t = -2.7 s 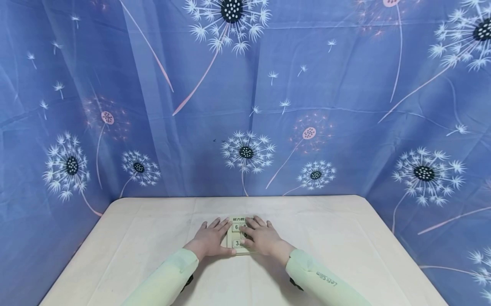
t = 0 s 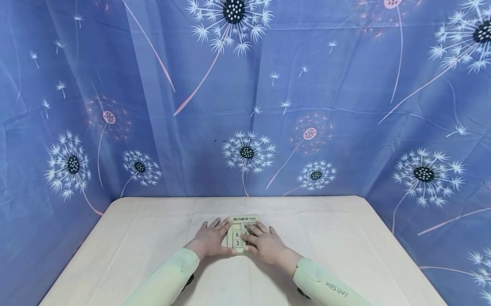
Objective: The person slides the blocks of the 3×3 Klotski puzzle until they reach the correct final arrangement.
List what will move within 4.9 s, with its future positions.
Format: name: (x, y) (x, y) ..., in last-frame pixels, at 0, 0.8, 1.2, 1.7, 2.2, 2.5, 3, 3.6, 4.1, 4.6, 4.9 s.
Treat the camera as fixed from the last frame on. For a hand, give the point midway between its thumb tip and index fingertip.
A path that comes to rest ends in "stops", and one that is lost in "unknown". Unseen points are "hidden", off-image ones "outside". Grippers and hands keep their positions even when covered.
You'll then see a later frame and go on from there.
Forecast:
right hand: (245, 243) (244, 242) (247, 238) (251, 235) (250, 235) (249, 235) stops

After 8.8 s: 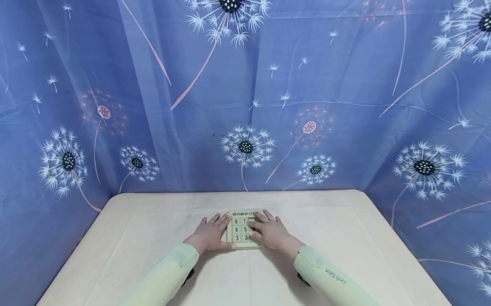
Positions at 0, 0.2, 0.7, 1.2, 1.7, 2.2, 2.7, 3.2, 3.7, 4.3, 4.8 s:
right hand: (250, 228) (250, 228) (255, 228) (259, 237) (258, 235) (258, 233) unknown

